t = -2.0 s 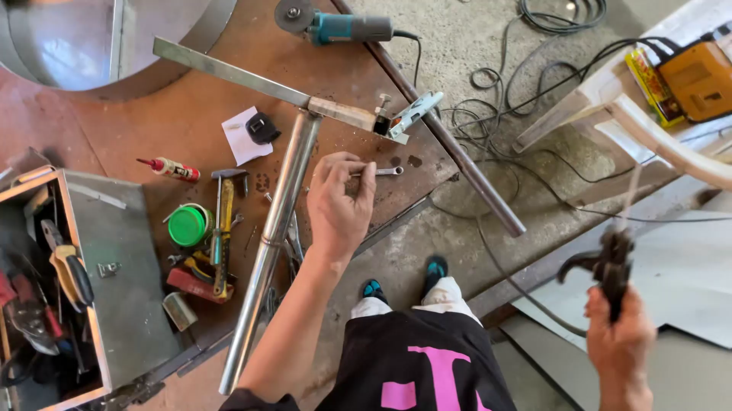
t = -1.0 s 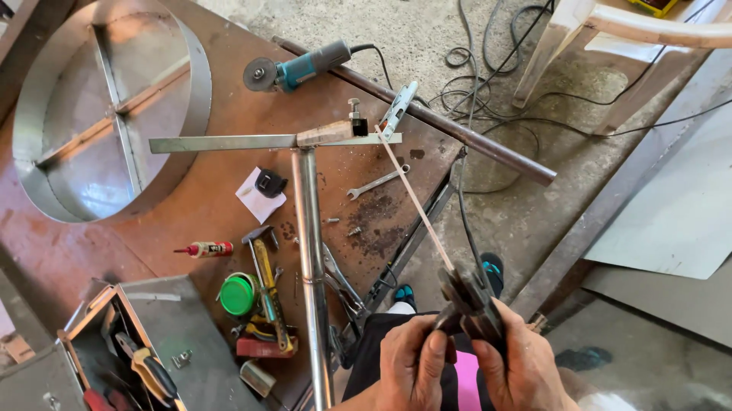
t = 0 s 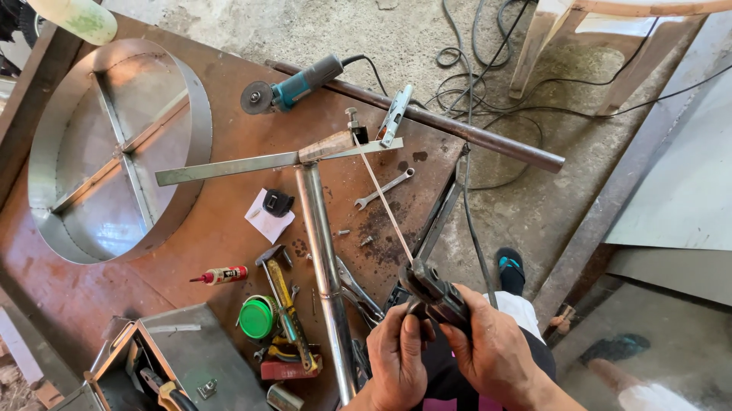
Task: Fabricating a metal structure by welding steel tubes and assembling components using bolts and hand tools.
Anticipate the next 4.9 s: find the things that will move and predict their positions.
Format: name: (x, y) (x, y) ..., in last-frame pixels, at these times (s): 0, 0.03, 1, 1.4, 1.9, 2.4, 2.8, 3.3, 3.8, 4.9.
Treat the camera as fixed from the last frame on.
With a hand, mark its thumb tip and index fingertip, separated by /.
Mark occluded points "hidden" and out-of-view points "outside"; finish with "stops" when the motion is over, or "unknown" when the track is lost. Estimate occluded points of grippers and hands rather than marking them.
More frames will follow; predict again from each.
black electrode holder with welding rod: (436, 295) (436, 295) (424, 294) (423, 294) (446, 315) (436, 302) (435, 298) (436, 302) (446, 300) (454, 308)
left hand: (413, 316)/(425, 309) (413, 317)/(424, 308) (401, 315)/(417, 308) (399, 314)/(416, 307) (417, 334)/(427, 322) (413, 321)/(422, 308) (411, 318)/(421, 306) (411, 319)/(420, 306) (422, 319)/(427, 309) (429, 326)/(433, 315)
right hand: (445, 325)/(457, 286) (444, 324)/(456, 286) (435, 325)/(450, 283) (434, 325)/(449, 284) (453, 338)/(461, 300) (442, 326)/(453, 289) (441, 324)/(451, 286) (441, 324)/(449, 288) (451, 323)/(457, 288) (458, 328)/(458, 292)

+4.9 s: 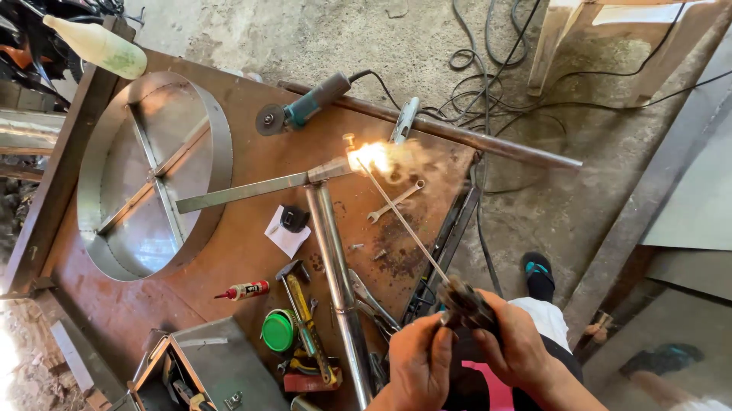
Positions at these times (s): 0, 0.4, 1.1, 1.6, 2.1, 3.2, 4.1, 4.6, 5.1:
black electrode holder with welding rod: (468, 306) (471, 292) (467, 285) (478, 300) (465, 294) (653, 109) (374, 125) (360, 157) (350, 168)
left hand: (441, 325)/(446, 314) (451, 318)/(451, 307) (447, 310)/(449, 302) (456, 323)/(453, 313) (445, 320)/(445, 310) (483, 231)/(478, 239) (518, 263)/(523, 277) unknown
right hand: (474, 326)/(473, 290) (477, 317)/(476, 285) (471, 310)/(469, 279) (480, 320)/(477, 287) (472, 322)/(471, 290) (653, 122)/(653, 125) (391, 122)/(373, 117) (377, 156)/(356, 153) (369, 165)/(348, 161)

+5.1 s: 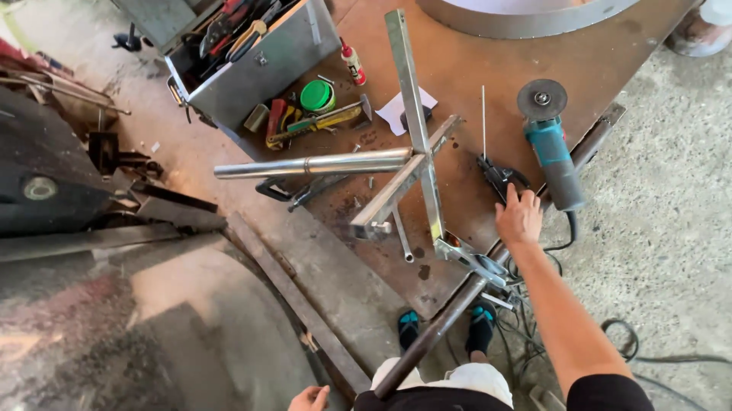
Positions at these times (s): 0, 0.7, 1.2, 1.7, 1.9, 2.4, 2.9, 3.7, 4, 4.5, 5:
black electrode holder with welding rod: (501, 183) (486, 195) stops
silver combination wrench: (403, 234) (403, 246) (403, 255) (374, 283) (367, 283) (369, 265) (386, 226) (380, 272) (361, 288) (384, 254) (411, 238)
silver hex bolt: (382, 227) (382, 227) (382, 227) (372, 249) (371, 245) (371, 235) (361, 245) (370, 236) (373, 234) stops
left hand: (328, 383)/(327, 389) (350, 381)/(347, 383) (357, 361)/(351, 374) (372, 335)/(377, 347) (369, 346)/(372, 350) (383, 346)/(378, 348) (386, 342)/(381, 344) (389, 346)/(384, 350) (388, 354)/(384, 352) (385, 355)/(380, 357) (391, 348)/(385, 350)
right hand: (497, 207)/(511, 183) (389, 239)/(398, 222) (413, 281)/(408, 275) (381, 292)/(374, 292) (374, 287)/(365, 294) (379, 263)/(372, 279) (390, 234)/(392, 213) (388, 277)/(381, 286) (368, 274)/(358, 292) (388, 248)/(385, 255) (408, 224)/(407, 246)

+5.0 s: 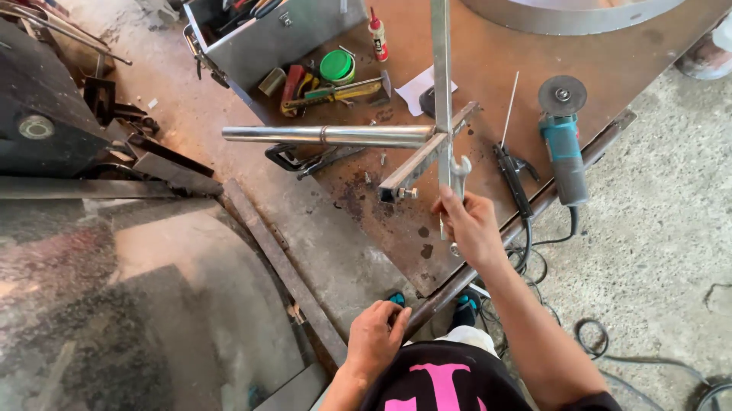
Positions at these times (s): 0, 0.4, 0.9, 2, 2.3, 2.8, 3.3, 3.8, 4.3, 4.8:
silver combination wrench: (457, 200) (444, 182) (446, 175) (451, 270) stops
silver hex bolt: (409, 194) (412, 194) (409, 249) stops
small steel bolt: (383, 159) (383, 159) (383, 159) (383, 159) (383, 159) (401, 185) (424, 218) (407, 211) (397, 199) (384, 195)
left hand: (406, 313)/(399, 315) (395, 309)/(389, 309) (393, 295)/(388, 292) (368, 323)/(361, 328) (331, 326)/(326, 332) unknown
right hand: (446, 191)/(439, 214) (414, 208)/(419, 187) (424, 190)/(430, 185) (451, 283)/(452, 261) (413, 246)/(418, 241) (389, 166)/(395, 156) (426, 222)/(427, 217) (413, 221)/(415, 204) (405, 206)/(408, 195) (395, 195)/(404, 204)

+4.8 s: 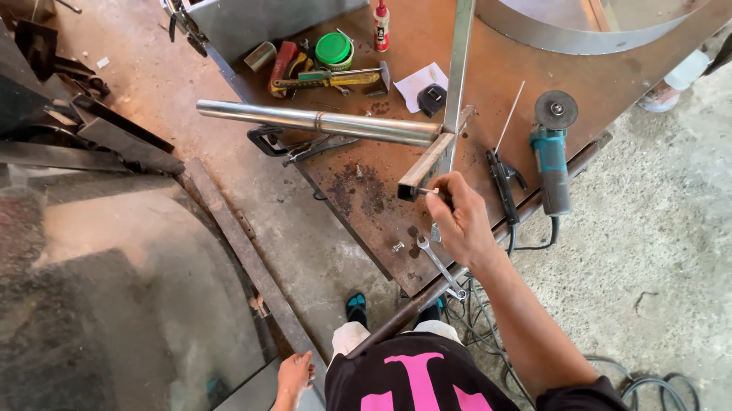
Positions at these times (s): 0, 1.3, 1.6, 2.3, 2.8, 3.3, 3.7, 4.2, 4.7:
small steel bolt: (429, 191) (421, 186) (420, 185) (415, 180) (414, 179) (423, 177) (431, 166) (429, 168) (428, 179)
left hand: (310, 352)/(312, 361) (313, 350)/(315, 358) (312, 350)/(315, 359) (308, 347)/(311, 355) (309, 348)/(313, 356) (303, 340)/(304, 350) (288, 330)/(289, 340) (289, 332)/(290, 342) (272, 336)/(273, 346)
right hand: (434, 191)/(437, 200) (436, 177)/(436, 194) (429, 178)/(433, 194) (428, 171)/(435, 204) (425, 176)/(422, 187) (433, 191)/(435, 169) (439, 162)/(443, 182) (436, 168)/(435, 175) (435, 179)/(435, 175)

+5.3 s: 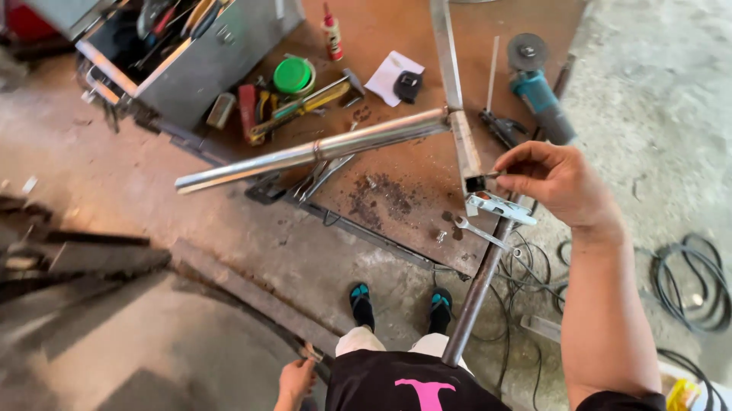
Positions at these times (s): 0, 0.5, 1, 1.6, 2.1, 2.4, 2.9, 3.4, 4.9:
welded steel tube cross frame: (454, 116) (454, 116) (454, 116) (470, 101) (463, 104) (468, 105) (469, 73) (491, 64) (482, 100)
silver ground clamp: (501, 208) (501, 208) (501, 208) (510, 199) (506, 194) (510, 194) (567, 206) (552, 198) (513, 204)
small steel bolt: (492, 175) (488, 168) (424, 175) (383, 178) stops
left hand: (315, 358)/(317, 365) (301, 296)/(302, 304) (308, 272)/(300, 281) (357, 156)/(348, 128) (365, 152)/(356, 125) (367, 150)/(360, 124) (361, 132)/(350, 104) (364, 125)/(364, 98) (373, 149)/(372, 127)
right hand: (504, 172)/(500, 168) (500, 181)/(500, 168) (402, 193)/(402, 191) (521, 228)/(523, 202) (513, 219)/(518, 203) (513, 220)/(520, 209) (556, 233)/(568, 221) (541, 228)/(557, 214) (517, 230)/(525, 215)

